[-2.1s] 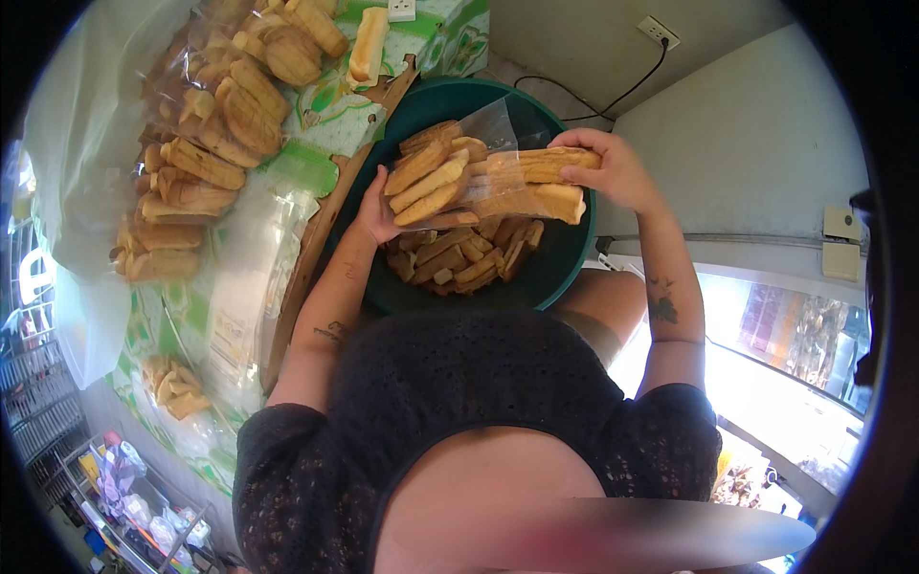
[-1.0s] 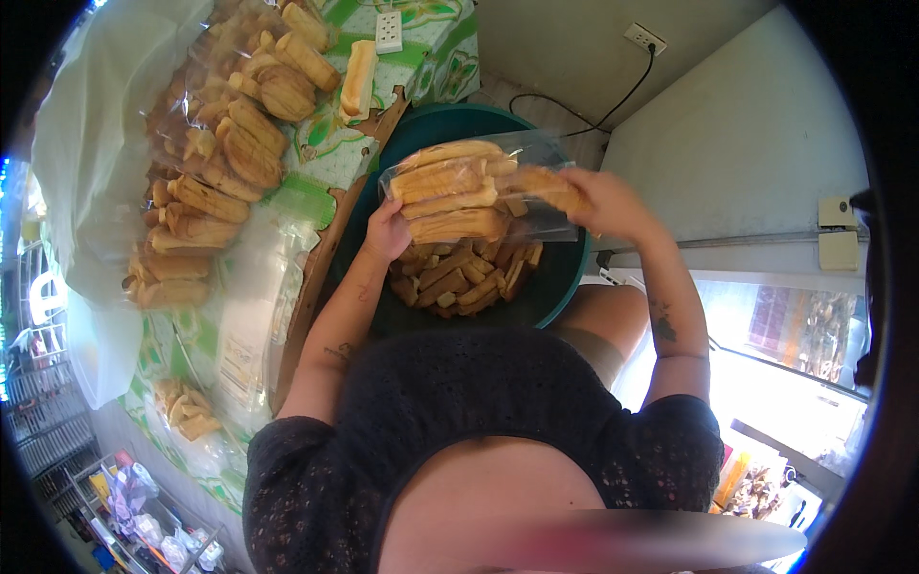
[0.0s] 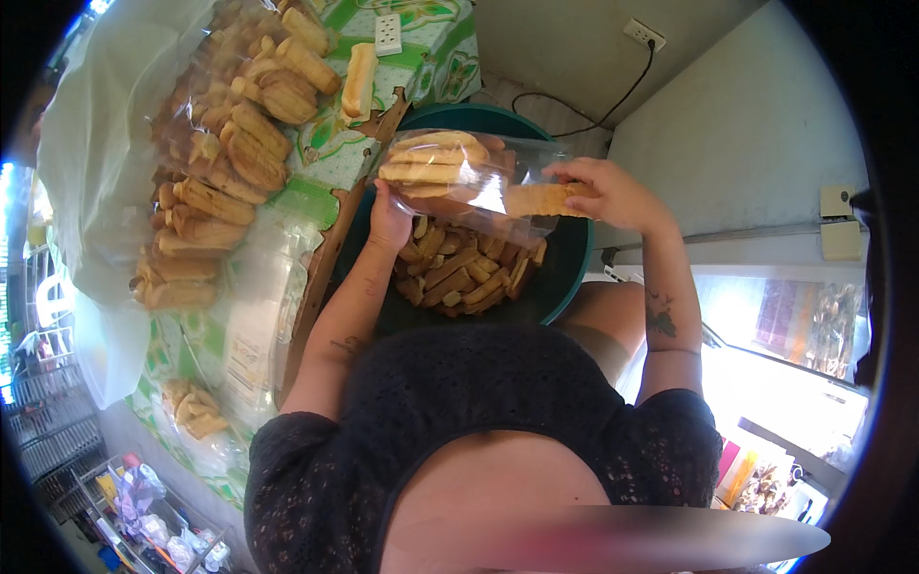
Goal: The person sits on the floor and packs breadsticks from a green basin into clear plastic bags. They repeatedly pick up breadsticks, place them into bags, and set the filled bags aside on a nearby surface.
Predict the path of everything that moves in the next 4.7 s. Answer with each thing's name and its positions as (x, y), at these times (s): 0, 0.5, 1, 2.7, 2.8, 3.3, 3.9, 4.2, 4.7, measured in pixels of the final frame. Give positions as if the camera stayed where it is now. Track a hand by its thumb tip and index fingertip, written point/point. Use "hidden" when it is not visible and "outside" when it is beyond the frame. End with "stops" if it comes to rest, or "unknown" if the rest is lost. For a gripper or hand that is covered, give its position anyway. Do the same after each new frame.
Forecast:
clear plastic bag of breadsticks: (457, 175) (461, 186) (457, 198) (465, 195) (469, 195) (481, 201) (478, 204) (472, 184) (478, 219)
bunch of long breadsticks: (546, 199) (525, 176) hidden hidden hidden hidden hidden hidden hidden
left hand: (373, 178)/(404, 160) (388, 181)/(421, 177) (394, 190)/(424, 189) (388, 198)/(423, 183) (374, 197)/(416, 179) (416, 192)/(442, 195) (410, 190)/(433, 188) (396, 187)/(419, 173) (404, 198)/(444, 199)
right hand: (565, 205)/(545, 175) (502, 205)/(478, 174) (505, 205)/(476, 207) (495, 194)/(496, 164) (498, 207)/(494, 172) (531, 211)/(517, 213) (504, 223)/(477, 198) (514, 183)/(526, 192) (507, 219)/(502, 197)

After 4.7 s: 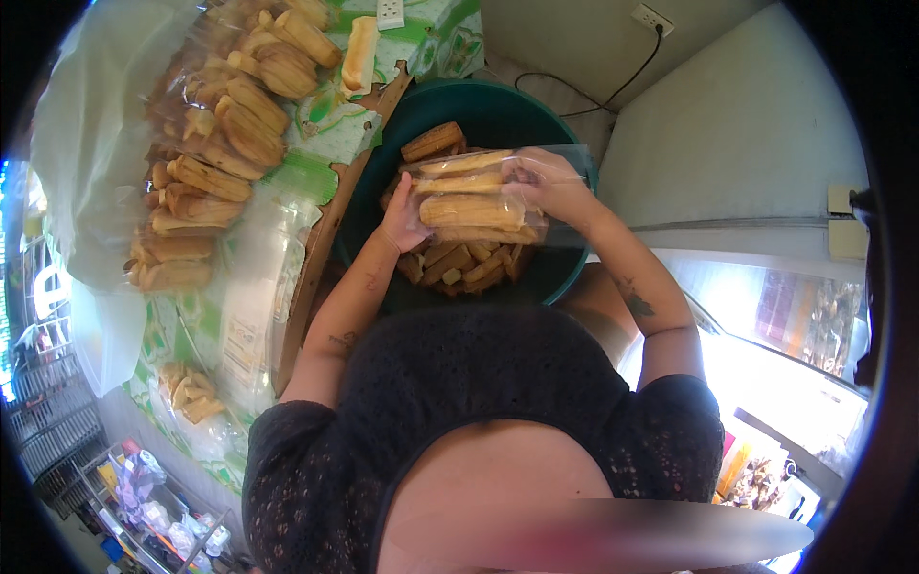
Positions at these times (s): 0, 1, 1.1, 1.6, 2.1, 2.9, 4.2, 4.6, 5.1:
clear plastic bag of breadsticks: (481, 195) (435, 159) (432, 157) (445, 154) (439, 164) (449, 182) (455, 184) (451, 175) (470, 199)
single breadstick: hidden hidden hidden hidden hidden hidden (514, 179) (498, 194) hidden
left hand: (405, 173)/(445, 175) (367, 184)/(401, 173) (379, 186)/(401, 170) (408, 185)/(414, 163) (364, 180)/(404, 168) (366, 184)/(404, 176) (373, 165)/(402, 152) (369, 151)/(383, 135) (410, 182)/(437, 187)
right hand: (511, 195)/(506, 173) (464, 267)/(453, 251) (451, 292)/(439, 276) (453, 239)/(447, 221) (444, 257)/(435, 240) (427, 274)/(423, 266) (550, 178)/(543, 164) (546, 197)/(532, 181) (533, 168)/(507, 160)

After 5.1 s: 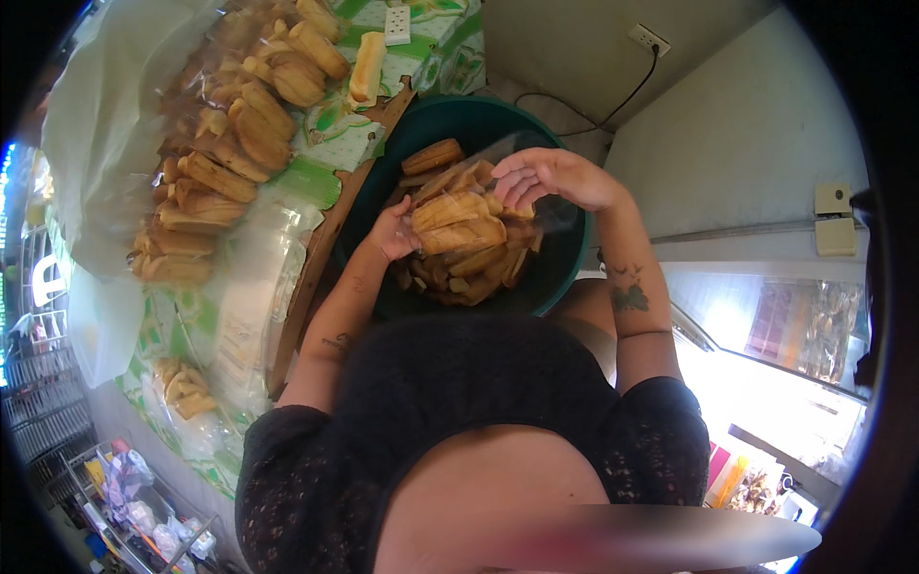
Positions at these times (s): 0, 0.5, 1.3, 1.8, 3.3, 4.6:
clear plastic bag of breadsticks: (467, 212) (492, 205) (436, 204) (349, 203) (333, 239) (244, 175)
left hand: (409, 194)/(435, 200) (424, 203)/(418, 211) (450, 239)/(409, 177) (345, 244)/(302, 185) (312, 181)/(315, 156) (294, 231)/(293, 212)
right hand: (526, 179)/(502, 171) (499, 168)/(491, 162) (417, 226)/(414, 206) (392, 267)/(389, 129) (311, 205)/(324, 190) (253, 156)/(218, 152)

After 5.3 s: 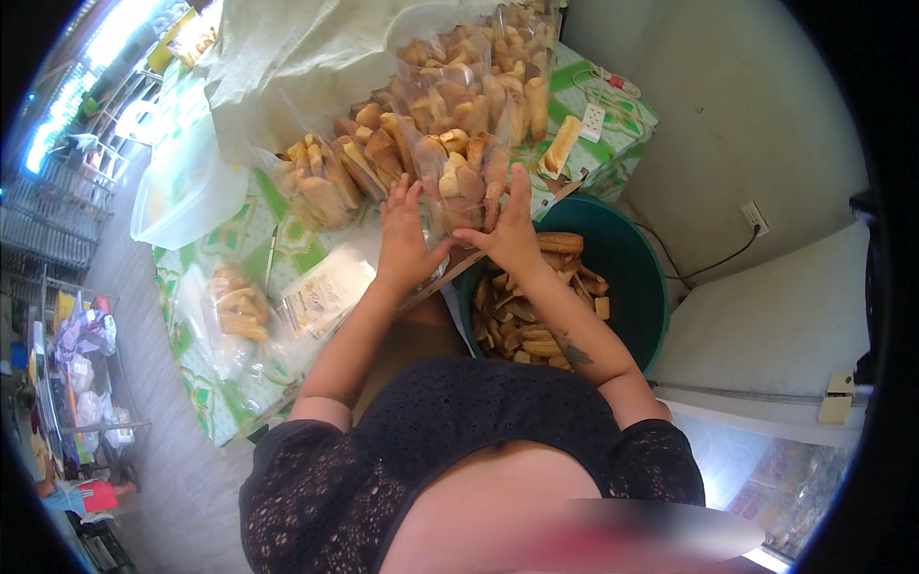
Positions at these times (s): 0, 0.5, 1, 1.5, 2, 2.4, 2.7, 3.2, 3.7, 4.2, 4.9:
clear plastic bag of breadsticks: (459, 175) (514, 108) (423, 29) (430, 38) stops
clear plastic bag with label: hidden (421, 281) (421, 281) (478, 262) (515, 266) (640, 314) (628, 300) (598, 322) (602, 294) (609, 283) (627, 325)
left hand: (446, 239)/(417, 183) (478, 193)/(422, 111) (434, 37)/(375, 6) (478, 276)/(468, 217) (487, 269)/(493, 247) (617, 311)/(616, 290) (617, 293)/(624, 296) (601, 288)/(604, 319) (554, 292)/(571, 280) (576, 285)/(595, 282) (607, 348)/(640, 331)
right hand: (462, 233)/(518, 169) (484, 188)/(549, 125) (451, 71)/(465, 31) (477, 225)/(466, 162) (563, 253)/(563, 247) (643, 299)/(648, 294) (609, 318)/(620, 292) (570, 325)/(611, 294) (621, 321)/(628, 318) (579, 303)/(575, 296) (571, 294)/(577, 284)

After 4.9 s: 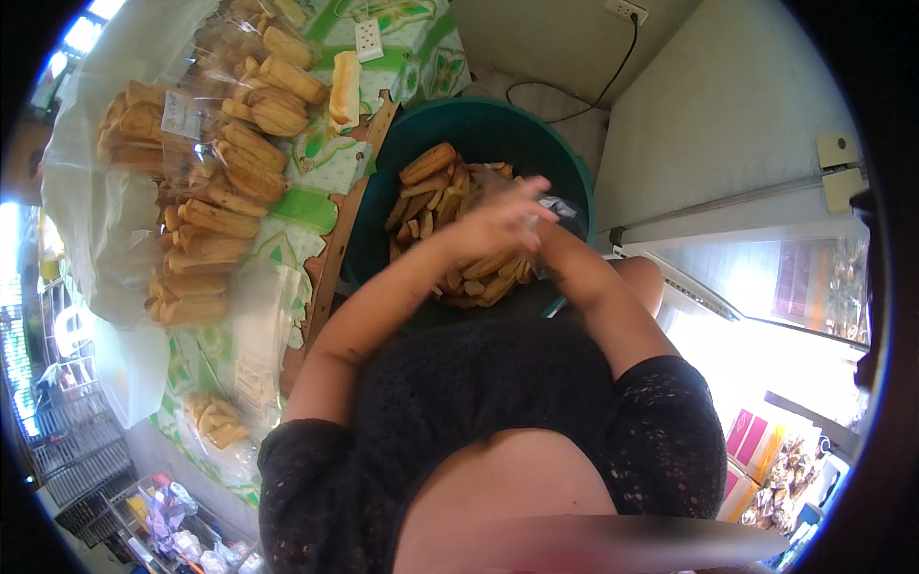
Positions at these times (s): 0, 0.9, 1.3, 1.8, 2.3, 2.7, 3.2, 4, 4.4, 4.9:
clear plastic bag with label: (531, 208) (549, 244) (530, 233) (527, 247) (463, 171) (450, 169) (453, 175) (462, 178) (458, 172) (457, 172)
left hand: (522, 246)/(548, 206) (450, 237)/(471, 203) (436, 217)/(460, 167) (452, 215)/(474, 187) (383, 198)/(390, 174) (379, 211)/(403, 200) (382, 210)/(407, 202) (392, 212)/(413, 205) (389, 207)/(410, 200) (385, 207)/(411, 196)
right hand: (469, 205)/(472, 189) (471, 223)/(463, 225) (448, 245)/(440, 216) (448, 235)/(444, 222) (514, 169)/(514, 179) (484, 260)/(478, 244) (504, 257)/(502, 234) (482, 261)/(494, 240) (496, 244)/(481, 228) (514, 258)/(496, 240)

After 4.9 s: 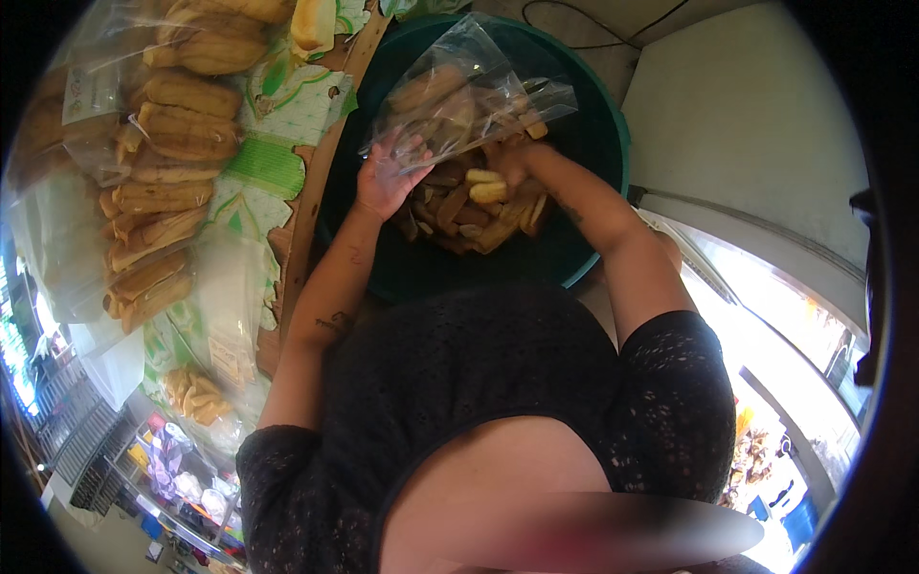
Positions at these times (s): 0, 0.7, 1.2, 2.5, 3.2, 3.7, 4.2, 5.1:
clear plastic bag with label: (462, 103) (475, 117) (462, 107) (458, 108) (445, 104) (469, 125) (471, 121) (473, 115)
handful of golden breadsticks: (488, 185) (537, 233) (599, 126) (431, 135) (429, 134) (439, 150) stops
left hand: (369, 144)/(402, 128) (389, 142)/(388, 115) (380, 145)/(391, 121) (349, 143)/(389, 120) (350, 144)/(394, 123) (359, 149)/(401, 137) unknown
right hand: (518, 200)/(498, 176) (562, 227)/(533, 194) (605, 161)/(580, 84) (517, 175)/(516, 165) (495, 157)/(496, 141) (501, 241)/(494, 218) (509, 209)/(502, 191) (516, 152)/(506, 130)

